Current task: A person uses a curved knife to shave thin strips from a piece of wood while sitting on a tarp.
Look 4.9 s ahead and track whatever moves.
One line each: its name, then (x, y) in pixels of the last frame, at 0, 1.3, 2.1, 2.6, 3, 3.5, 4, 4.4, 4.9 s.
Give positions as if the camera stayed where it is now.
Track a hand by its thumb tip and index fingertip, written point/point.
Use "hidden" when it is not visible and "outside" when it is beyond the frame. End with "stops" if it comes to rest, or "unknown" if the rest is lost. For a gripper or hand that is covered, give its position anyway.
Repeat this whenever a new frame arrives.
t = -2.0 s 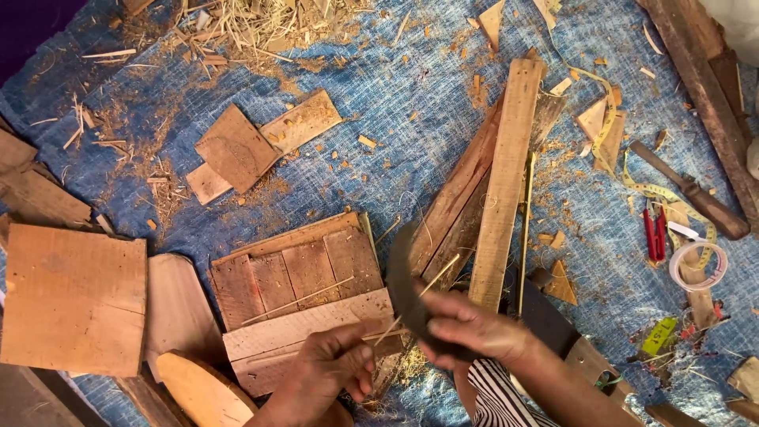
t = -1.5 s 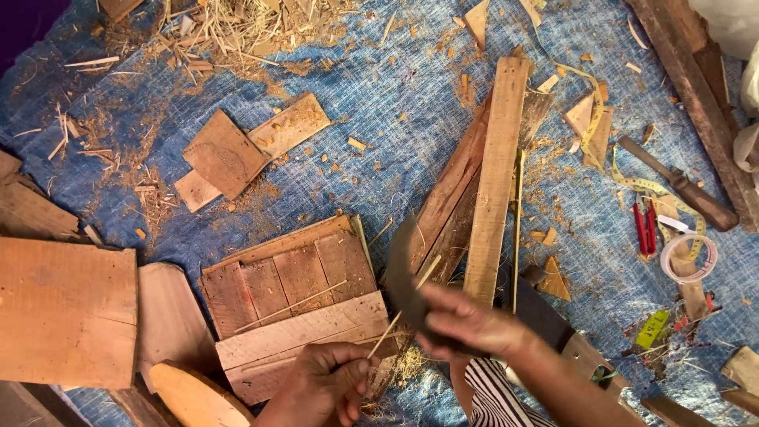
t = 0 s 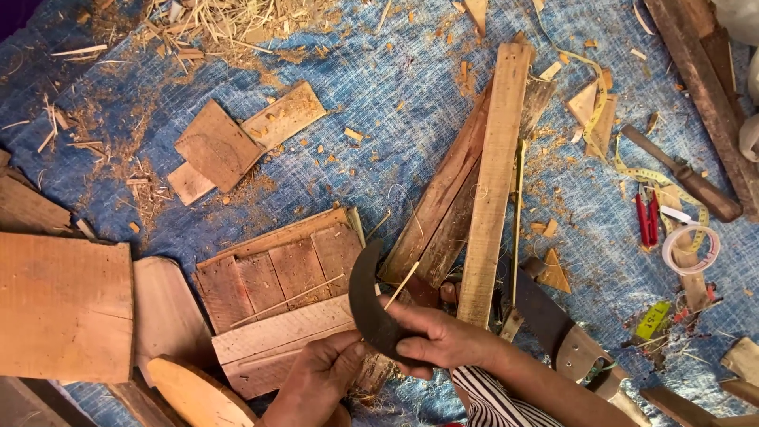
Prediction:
curved knife: (370, 314) (434, 265) (389, 300) (379, 312) (388, 301) (398, 296) (381, 316) (398, 300) (374, 319)
thin wooden stick: (390, 302) (393, 323) (389, 311) (393, 302) (392, 310) (385, 323) (389, 318) (379, 330) (391, 313)
left hand: (361, 352)/(381, 346) (359, 368)/(382, 354) (363, 359)/(373, 341) (370, 352)/(385, 348) (370, 356)/(386, 319) (358, 365)/(380, 342) (360, 361)/(384, 335) (345, 377)/(366, 352) (369, 357)/(386, 348)
right hand: (398, 350)/(370, 298) (447, 293)/(425, 249) (411, 330)/(392, 315) (404, 346)/(376, 296) (407, 335)/(411, 258) (415, 332)/(399, 278) (408, 351)/(408, 271) (420, 337)/(404, 290) (405, 352)/(378, 307)

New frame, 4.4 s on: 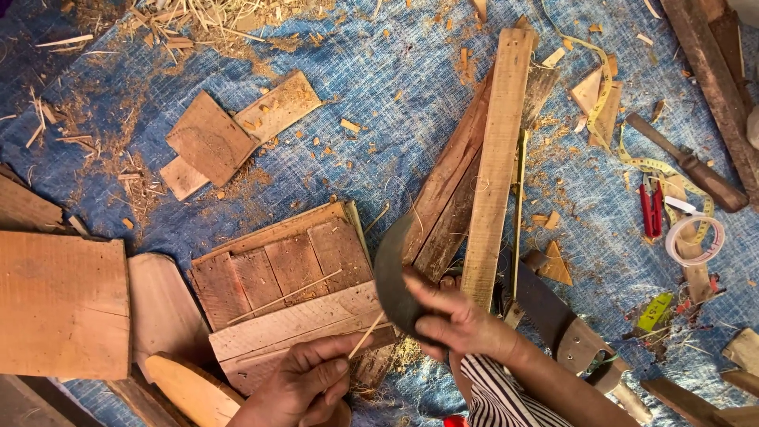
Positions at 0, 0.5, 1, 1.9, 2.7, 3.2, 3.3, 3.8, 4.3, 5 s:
curved knife: (395, 294) (371, 312) (372, 314) (372, 314) (426, 268) (438, 254) (413, 281) (381, 295) (367, 311) (438, 258)
thin wooden stick: (376, 323) (388, 306) (387, 305) (395, 302) (379, 302) (385, 307) (375, 306) (384, 299) (386, 301) (385, 309)
left hand: (341, 370)/(363, 345) (365, 350)/(383, 341) (364, 348)/(382, 331) (356, 354)/(372, 331) (345, 351)/(358, 332) (346, 358)/(364, 331) (349, 348)/(363, 319) (350, 352)/(365, 322) (356, 351)/(373, 331) (345, 360)/(366, 337)
right hand: (418, 331)/(402, 283) (403, 346)/(375, 300) (407, 340)/(371, 312) (410, 341)/(371, 311) (447, 293)/(435, 237) (451, 279)/(428, 231) (432, 310)/(416, 251) (407, 323)/(376, 291) (397, 337)/(364, 306) (453, 290)/(440, 231)

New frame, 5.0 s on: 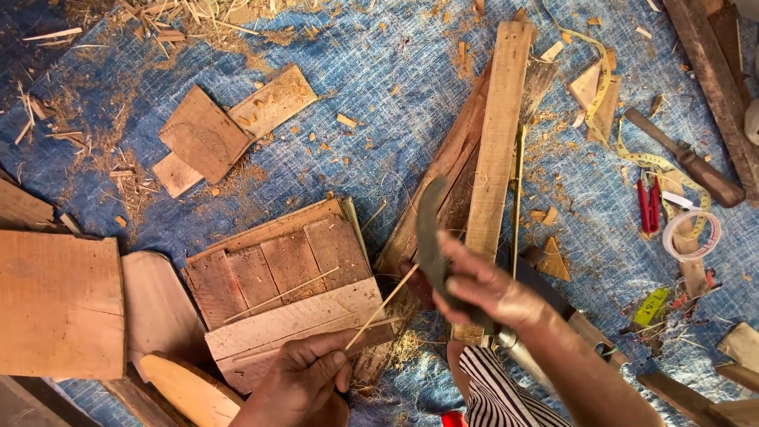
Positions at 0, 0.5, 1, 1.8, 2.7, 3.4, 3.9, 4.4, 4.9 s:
curved knife: (432, 257) (379, 299) (381, 302) (362, 322) (492, 253) (493, 237) (479, 235) (485, 233) (487, 231)
thin wooden stick: (381, 308) (385, 307) (386, 309) (373, 323) (365, 223) hidden hidden hidden hidden
left hand: (341, 361)/(362, 337) (347, 360)/(370, 336) (346, 362)/(369, 338) (370, 349)/(382, 346) (346, 233)/(355, 230) (349, 200)/(342, 199) (337, 205)/(337, 186) (327, 187)/(321, 185) (321, 162)/(317, 166)
right hand: (447, 289)/(434, 229) (405, 332)/(383, 270) (409, 334)/(375, 291) (402, 355)/(358, 321) (497, 287)/(468, 229) (500, 271)/(483, 215) (487, 272)/(476, 215) (492, 266)/(481, 211) (492, 265)/(485, 211)

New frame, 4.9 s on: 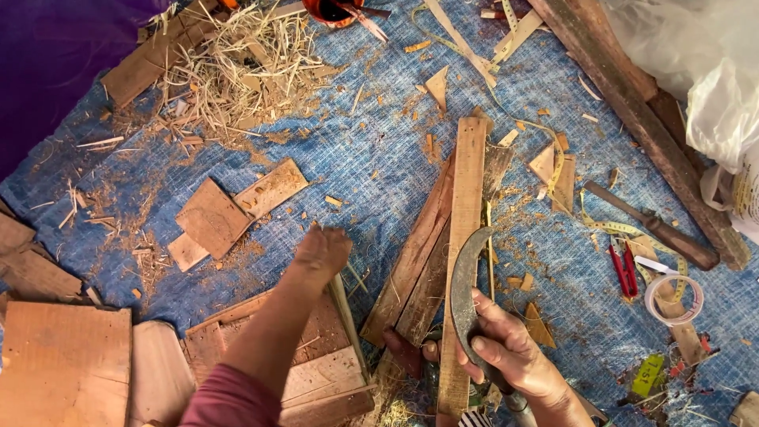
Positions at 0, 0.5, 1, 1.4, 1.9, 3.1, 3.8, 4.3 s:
curved knife: (464, 308) (335, 370) (361, 358) (352, 372) (367, 361) (382, 336) (422, 306) (414, 317)
thin wooden stick: hidden (378, 329) (377, 342) (375, 341) (384, 343) (378, 356) (374, 375) (357, 368)
left hand: (324, 247)/(320, 251) (345, 381)/(357, 385) (352, 395)/(370, 392) (352, 391)/(374, 382) (350, 412)/(362, 388) (341, 418)/(364, 394) outside/(349, 411) (321, 421)/(337, 388)
right hand: (471, 341)/(460, 289) (370, 397)/(341, 355) (386, 390)/(361, 345) (384, 402)/(355, 341) (394, 390)/(370, 335) (402, 368)/(378, 348) (431, 331)/(407, 293) (427, 344)/(412, 326)

